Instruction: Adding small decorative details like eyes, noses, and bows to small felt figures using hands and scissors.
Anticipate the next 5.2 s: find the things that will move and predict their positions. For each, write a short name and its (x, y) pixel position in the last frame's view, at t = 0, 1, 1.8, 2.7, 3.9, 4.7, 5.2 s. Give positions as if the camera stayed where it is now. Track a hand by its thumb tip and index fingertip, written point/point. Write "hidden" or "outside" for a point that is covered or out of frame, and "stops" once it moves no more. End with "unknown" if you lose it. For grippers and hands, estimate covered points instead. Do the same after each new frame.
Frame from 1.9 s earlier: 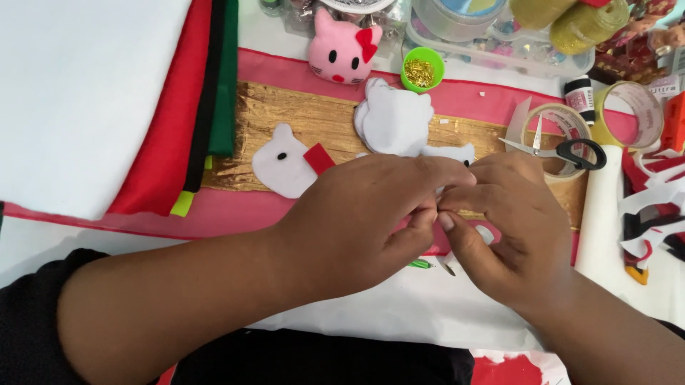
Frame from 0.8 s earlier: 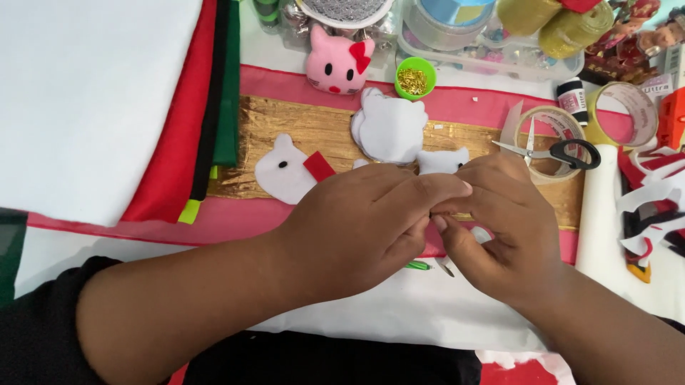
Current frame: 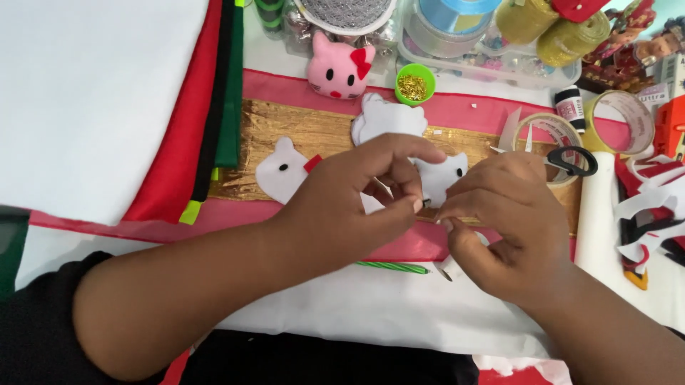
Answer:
stuffed white felt cat head: (443, 178) (443, 178) (443, 178) (427, 193) (434, 211) (447, 152) (435, 175)
small black felt eye: (427, 201) (436, 213) (473, 153) (482, 186) (447, 206) (437, 148) (425, 176)
left hand: (411, 202)/(439, 164) (416, 223)/(443, 171) (416, 210)/(429, 181) (412, 207)/(414, 173) (415, 206)/(434, 184) (413, 169)/(416, 126) (430, 193)/(436, 151)
right hand: (459, 218)/(437, 221) (448, 211)/(453, 211) (483, 161)/(481, 162) (490, 190)/(498, 188) (457, 209)/(459, 210) (458, 188)/(471, 126) (447, 201)/(447, 127)

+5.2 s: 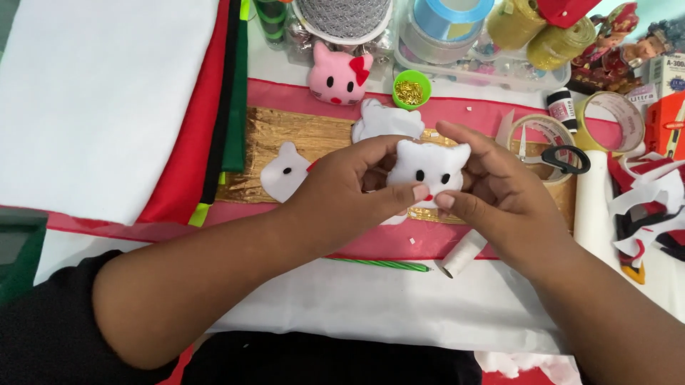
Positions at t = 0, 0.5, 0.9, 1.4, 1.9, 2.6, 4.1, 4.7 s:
stuffed white felt cat head: (428, 173) (422, 173) (415, 158) (401, 133) (405, 130) (403, 151) stops
black-handled scissors: (518, 166) (511, 163) (518, 171) (519, 170) (546, 159) (490, 199) (477, 207) (476, 203)
small black felt eye: (420, 175) (413, 173) (408, 152) (395, 127) (401, 121) (408, 143) (411, 157) (412, 155)
left hand: (423, 190)/(429, 151) (414, 185)/(420, 172) (400, 176)/(406, 90) (384, 148)/(418, 112) (389, 145)/(401, 124) (386, 154)/(417, 92) (385, 153)/(415, 110) (384, 151)/(414, 105)
right hand: (441, 198)/(440, 129) (446, 189)/(465, 140) (541, 149)/(553, 121) (518, 200)/(535, 155) (550, 173)/(545, 135) (476, 237)/(482, 168) (492, 231)/(482, 186) (494, 224)/(482, 182)

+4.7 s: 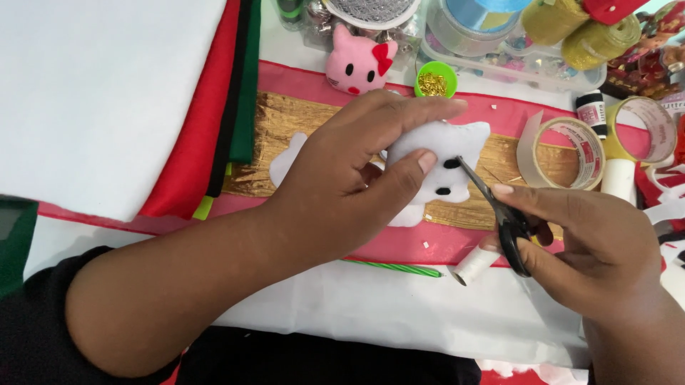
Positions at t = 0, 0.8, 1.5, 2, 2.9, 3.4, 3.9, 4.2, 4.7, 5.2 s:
stuffed white felt cat head: (439, 163) (443, 159) (448, 156) (446, 155) (446, 156) (436, 144) (430, 153) (429, 160) stops
black-handled scissors: (500, 211) (514, 209) (505, 210) (502, 209) (505, 211) (521, 203) (500, 217) (493, 223) stops
small black felt eye: (452, 163) (456, 157) (456, 160) (455, 160) (456, 161) (444, 139) (447, 144) (448, 151) stops
left hand: (422, 157)/(458, 106) (437, 169)/(422, 112) (437, 173)/(450, 111) (437, 171)/(449, 110) (436, 172)/(451, 114) (423, 153)/(420, 103) (420, 138)/(437, 105) stops
right hand: (520, 235)/(512, 190) (514, 243)/(522, 182) (511, 243)/(513, 187) (518, 238)/(513, 186) (519, 242)/(515, 188) (521, 240)/(526, 177) (520, 251)/(504, 195) (509, 251)/(492, 202) (501, 253)/(490, 202) (508, 242)/(491, 199)

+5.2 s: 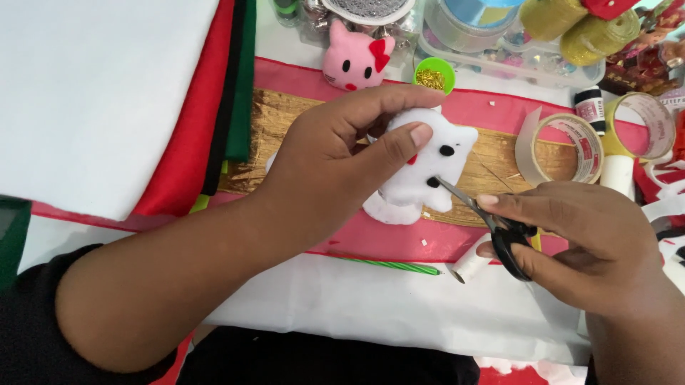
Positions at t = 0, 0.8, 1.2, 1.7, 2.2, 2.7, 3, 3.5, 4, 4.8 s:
stuffed white felt cat head: (428, 157) (432, 133) (433, 147) (437, 173) (435, 181) (434, 185) (438, 171) (446, 147) stops
black-handled scissors: (489, 219) (512, 209) (510, 223) (511, 235) (511, 238) (502, 241) (502, 242) (516, 218) (519, 217) (515, 213)
small black felt eye: (446, 150) (438, 120) (445, 138) (457, 160) (458, 168) (457, 173) (456, 156) (450, 134) stops
left hand: (419, 133)/(439, 103) (410, 131)/(426, 72) (415, 132)/(444, 87) (425, 151)/(450, 110) (428, 155)/(454, 118) (429, 158)/(455, 123) (426, 147)/(454, 105) (425, 149)/(443, 91) (424, 157)/(441, 89) (424, 155)/(440, 86)
right hand: (507, 240)/(490, 196) (523, 241)/(523, 186) (520, 275)/(507, 203) (541, 285)/(503, 216) (539, 287)/(502, 218) (533, 275)/(497, 221) (521, 294)/(491, 230) (531, 260)/(514, 199) (531, 261)/(513, 195) (524, 256)/(509, 194)

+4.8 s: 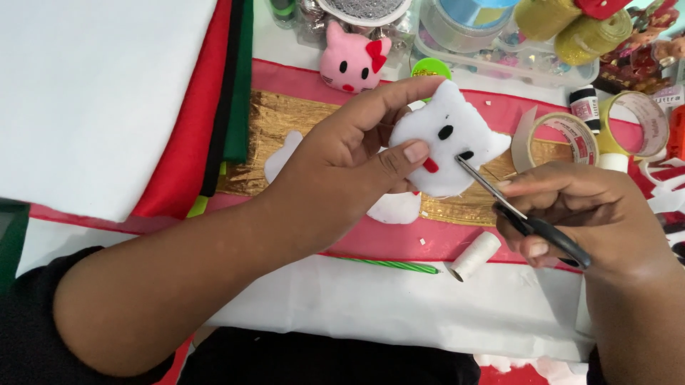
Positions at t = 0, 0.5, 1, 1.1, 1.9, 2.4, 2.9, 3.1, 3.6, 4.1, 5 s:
stuffed white felt cat head: (444, 143) (444, 144) (443, 142) (443, 141) (441, 132) (441, 135) (442, 137) (442, 136) (440, 142) (440, 171) (426, 183)
black-handled scissors: (512, 210) (509, 207) (509, 206) (509, 205) (501, 208) (510, 210) (506, 203) (505, 202) (507, 210) (501, 220) (507, 223)
small black felt eye: (445, 132) (447, 130) (446, 128) (445, 128) (436, 127) (436, 132) (435, 136) (436, 136) (441, 146) (450, 169) (446, 179)
left hand: (420, 152)/(436, 84) (422, 151)/(435, 85) (419, 150)/(434, 83) (420, 150)/(434, 84) (417, 152)/(430, 84) (421, 156)/(431, 91) (420, 160)/(431, 102) (422, 160)/(430, 101) (419, 165)/(432, 101) (423, 174)/(449, 119) (416, 166)/(447, 147)
right hand: (521, 252)/(505, 191) (530, 236)/(509, 187) (525, 236)/(507, 185) (524, 234)/(505, 186) (508, 254)/(496, 189) (514, 249)/(500, 186) (514, 233)/(501, 184) (520, 234)/(502, 181) (514, 243)/(500, 188) (512, 262)/(493, 199) (525, 271)/(499, 203)

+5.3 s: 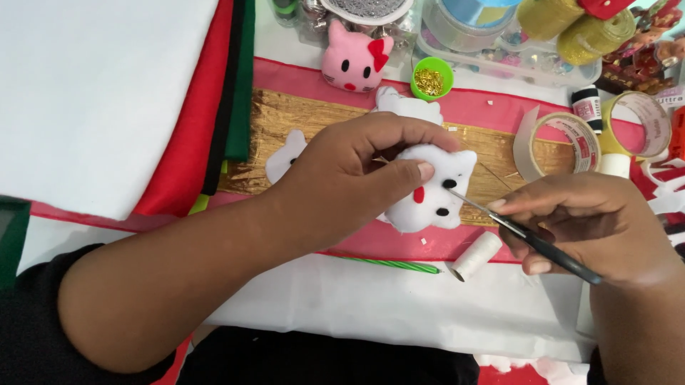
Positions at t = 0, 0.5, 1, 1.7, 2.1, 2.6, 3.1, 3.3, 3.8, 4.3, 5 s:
stuffed white felt cat head: (428, 188) (426, 189) (439, 177) (447, 171) (444, 170) (447, 168) (446, 168) (445, 158) (438, 140) (423, 122) (473, 218)
black-handled scissors: (508, 224) (498, 221) (511, 220) (514, 217) (510, 215) (508, 211) (508, 215) (518, 223) (547, 193) (526, 148) (493, 157)
small black felt eye: (449, 183) (448, 184) (458, 172) (464, 165) (461, 166) (462, 163) (461, 164) (457, 158) (421, 145) (409, 125) (460, 214)
left hand: (422, 166)/(452, 152) (422, 166)/(452, 152) (430, 169)/(452, 140) (434, 176)/(450, 137) (434, 174)/(448, 139) (434, 173)/(447, 136) (433, 173)/(446, 135) (426, 170)/(446, 122) (417, 170)/(431, 108) (399, 154)/(432, 86) (446, 246)/(488, 170)
right hand: (521, 273)/(500, 207) (512, 255)/(495, 204) (520, 264)/(502, 202) (526, 260)/(507, 198) (516, 250)/(504, 196) (529, 228)/(505, 195) (517, 259)/(506, 198) (523, 270)/(510, 203) (540, 234)/(548, 159) (544, 176)/(531, 128) (510, 201)/(508, 160)

